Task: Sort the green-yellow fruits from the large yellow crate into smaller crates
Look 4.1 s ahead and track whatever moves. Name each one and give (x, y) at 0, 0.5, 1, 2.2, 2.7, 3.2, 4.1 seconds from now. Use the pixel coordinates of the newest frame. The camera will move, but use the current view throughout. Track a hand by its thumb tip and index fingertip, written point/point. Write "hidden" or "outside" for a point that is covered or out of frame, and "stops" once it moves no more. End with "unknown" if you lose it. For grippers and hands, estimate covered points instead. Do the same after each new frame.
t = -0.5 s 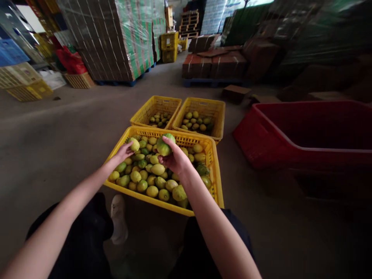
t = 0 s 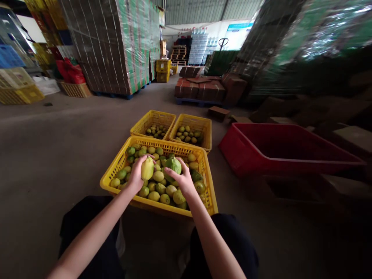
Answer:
large round green-yellow lemon: (173, 168) (168, 173) (172, 171) (162, 164) (160, 167) (157, 170) (163, 168)
left hand: (147, 155)/(151, 158) (148, 149)/(153, 154) (144, 159)/(147, 160) (143, 155)/(146, 154) (142, 153)/(146, 154) (140, 159)/(142, 161) (141, 159)/(149, 159)
right hand: (164, 169)/(170, 162) (173, 160)/(167, 163) (176, 160)/(171, 164) (164, 157)/(163, 157) (151, 174)/(158, 162) (153, 169)/(160, 164) (165, 157)/(159, 161)

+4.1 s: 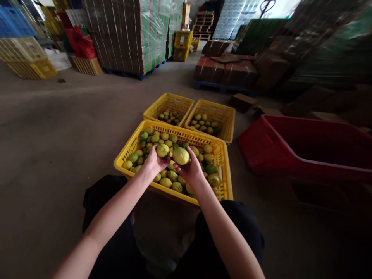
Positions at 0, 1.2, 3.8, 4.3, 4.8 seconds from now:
yellow lemon with pointed tip: (163, 150) (185, 140) (173, 143) (182, 140) (177, 142)
large round green-yellow lemon: (181, 156) (206, 146) (191, 149) (200, 144) (201, 148)
left hand: (157, 144)/(166, 145) (184, 145)/(179, 133) (170, 131)/(172, 143) (187, 152)/(185, 133) (178, 134)/(183, 132)
right hand: (184, 145)/(178, 148) (212, 148)/(206, 139) (191, 147)/(187, 148) (189, 152)/(208, 142) (207, 146)/(202, 139)

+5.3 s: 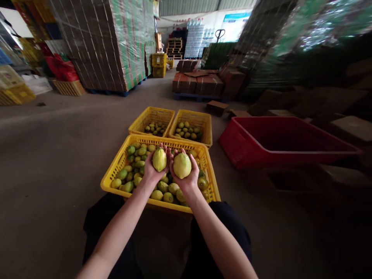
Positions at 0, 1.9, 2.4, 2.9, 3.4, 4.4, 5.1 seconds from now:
yellow lemon with pointed tip: (159, 160) (159, 125) hidden hidden hidden hidden hidden
large round green-yellow lemon: (182, 165) (198, 169) (197, 150) (196, 131) hidden hidden hidden
large long bumpy lemon: (181, 195) (181, 195) (181, 195) (181, 195) (181, 195) (215, 169) (225, 166)
left hand: (157, 151)/(161, 143) (145, 130)/(148, 137) unknown
right hand: (187, 154)/(182, 149) (204, 158)/(201, 156) unknown

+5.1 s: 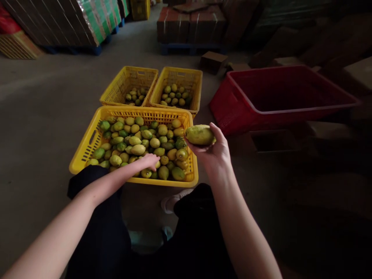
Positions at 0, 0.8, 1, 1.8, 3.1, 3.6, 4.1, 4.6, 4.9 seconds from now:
large long bumpy lemon: (200, 136) (131, 131) (118, 128) (152, 113) hidden (160, 116) (157, 114) (156, 114) (159, 120)
smooth pale yellow lemon: (156, 164) (86, 145) (58, 151) (118, 119) (132, 118) (127, 119) (129, 111) (123, 109) (125, 122)
left hand: (154, 172)/(157, 164) (84, 127)/(97, 130) (60, 128)/(76, 132) (115, 104)/(122, 103) (126, 107)/(133, 98) (124, 110)/(127, 100) (121, 110)/(126, 102) (116, 104)/(120, 100) (121, 108)/(120, 110)
right hand: (207, 122)/(206, 126) (131, 116)/(128, 124) (118, 111)/(117, 119) (152, 108)/(154, 106) unknown

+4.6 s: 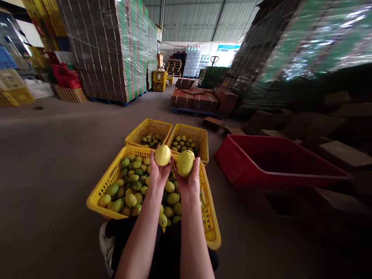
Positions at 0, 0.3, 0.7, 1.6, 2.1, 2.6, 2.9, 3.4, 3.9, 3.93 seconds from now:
large long bumpy lemon: (185, 163) (188, 168) (185, 163) (184, 165) (182, 166) (179, 165) (179, 166) (183, 167) (180, 168) (180, 168)
smooth pale yellow lemon: (163, 155) (165, 165) (165, 160) (161, 159) (158, 159) (159, 160) (158, 159) (157, 159) (159, 162) (160, 163)
left hand: (154, 149)/(158, 147) (156, 152)/(160, 155) (157, 154)/(164, 152) (151, 152)/(161, 152) (150, 154)/(157, 154) (152, 156)/(158, 152) (150, 152)/(160, 151) (148, 155)/(153, 153) (153, 155)/(159, 151) (153, 155)/(159, 152)
right hand: (196, 154)/(185, 157) (197, 159)/(186, 158) (193, 157)/(186, 157) (196, 157)/(187, 159) (192, 158)/(184, 159) (187, 156)/(178, 156) (186, 154)/(178, 157) (190, 163)/(185, 161) (187, 157)/(182, 159) (186, 157)/(183, 159)

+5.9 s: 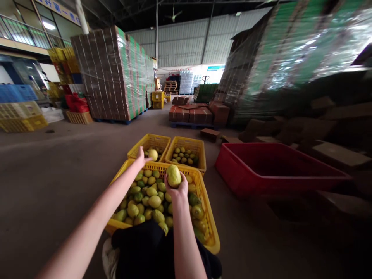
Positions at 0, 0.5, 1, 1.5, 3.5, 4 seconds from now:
large long bumpy lemon: (173, 176) (163, 185) hidden hidden hidden hidden
small green-yellow lemon: hidden hidden hidden hidden (122, 194) (151, 167)
left hand: (144, 147)/(146, 148) (124, 212)/(127, 210) (123, 212)/(126, 211) (123, 212)/(125, 210) (126, 200)/(124, 192) (145, 161)/(155, 158)
right hand: (177, 170)/(175, 170) (164, 176)/(165, 177) unknown

